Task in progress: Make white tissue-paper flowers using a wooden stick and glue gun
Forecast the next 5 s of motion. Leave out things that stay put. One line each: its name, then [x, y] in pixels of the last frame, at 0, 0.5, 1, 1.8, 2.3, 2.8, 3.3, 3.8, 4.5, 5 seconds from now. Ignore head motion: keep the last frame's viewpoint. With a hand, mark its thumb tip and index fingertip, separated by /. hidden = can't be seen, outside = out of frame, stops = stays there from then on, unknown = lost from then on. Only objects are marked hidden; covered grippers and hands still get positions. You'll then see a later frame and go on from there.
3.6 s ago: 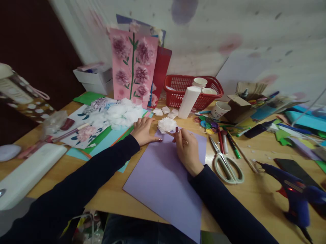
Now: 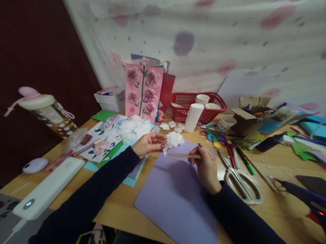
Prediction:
wooden stick: [188, 156] [191, 157] [189, 158] [190, 159] [197, 158] [200, 159] [196, 161] [197, 156] [195, 150] [188, 150]
small white tissue piece: [166, 148] [174, 152] [175, 153] [177, 155] [176, 159] [175, 161] [175, 162] [173, 156] [175, 145] [174, 144]
left hand: [166, 148]/[164, 140] [175, 151]/[173, 147] [176, 150]/[173, 146] [176, 156]/[172, 146] [175, 158]/[173, 143] [175, 158]/[174, 145] [176, 162]/[178, 149] [173, 159]/[173, 147] [171, 146]/[172, 133] [172, 144]/[175, 131]
right hand: [200, 145]/[191, 156] [184, 155]/[185, 153] [180, 158]/[179, 158] [184, 156]/[181, 160] [220, 143]/[199, 159] [224, 142]/[204, 159] [216, 142]/[198, 160] [218, 143]/[200, 155] [207, 142]/[195, 150] [195, 144]/[190, 153]

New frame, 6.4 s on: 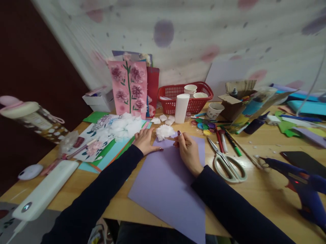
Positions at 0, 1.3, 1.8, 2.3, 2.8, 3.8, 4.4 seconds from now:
wooden stick: [174, 140] [183, 140] [182, 140] [182, 140] [182, 141] [177, 144] [175, 147]
small white tissue piece: hidden hidden hidden hidden [123, 127] [146, 142] [158, 148]
left hand: [161, 149]/[155, 129] [113, 117]/[115, 122] [125, 126]/[124, 125] [121, 120]/[121, 122] [125, 123]/[122, 122] [146, 140]/[148, 131] [161, 149]/[161, 138]
right hand: [179, 133]/[176, 142] [194, 130]/[186, 139] [193, 130]/[185, 140] [193, 130]/[186, 139] [192, 130]/[185, 140] [186, 132]/[180, 143] [183, 133]/[179, 145]

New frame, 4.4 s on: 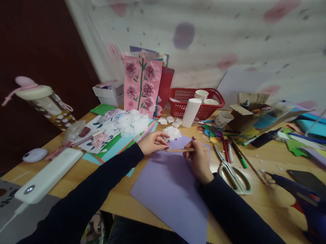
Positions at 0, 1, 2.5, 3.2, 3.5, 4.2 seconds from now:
wooden stick: [183, 150] [188, 149] hidden [186, 150] [187, 149] [183, 141]
small white tissue piece: [165, 149] [168, 149] [170, 146] [170, 151] [167, 143] [169, 139]
left hand: [168, 150]/[168, 139] [167, 153]/[169, 140] [169, 149]/[168, 135] [171, 154]/[172, 139] [168, 147]/[166, 136] [167, 141]/[165, 131]
right hand: [193, 138]/[187, 149] [200, 137]/[195, 147] unknown

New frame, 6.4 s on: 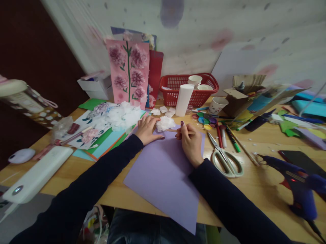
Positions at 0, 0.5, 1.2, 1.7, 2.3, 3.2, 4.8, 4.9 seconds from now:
wooden stick: [175, 131] [176, 131] [183, 134] [202, 125] [200, 124] [169, 153] [203, 131] [231, 131]
left hand: [163, 137]/[160, 121] [163, 137]/[159, 120] [169, 137]/[168, 137] [157, 134]/[154, 135] [157, 132]/[158, 133] [115, 114]/[119, 113] [107, 120]/[113, 114] [118, 123]/[121, 118]
right hand: [182, 123]/[179, 134] [183, 121]/[181, 133] [201, 119]/[187, 133] [224, 113]/[215, 125] [214, 117]/[206, 123] [143, 164]/[156, 157] [181, 150]/[203, 148] [205, 150]/[225, 148]

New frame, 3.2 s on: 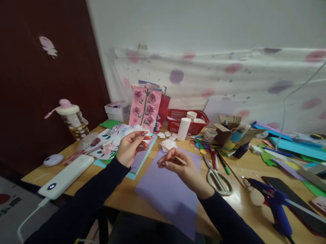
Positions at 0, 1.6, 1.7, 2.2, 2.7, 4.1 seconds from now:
wooden stick: [177, 157] [197, 150] [213, 151] [224, 148] [235, 145] hidden
left hand: [148, 133]/[146, 134] [135, 137]/[137, 134] [140, 140]/[142, 137] [144, 138]/[146, 136] [147, 140]/[149, 138] [194, 165]/[205, 167]
right hand: [163, 162]/[169, 161] [183, 163]/[197, 162] [199, 164]/[211, 163] unknown

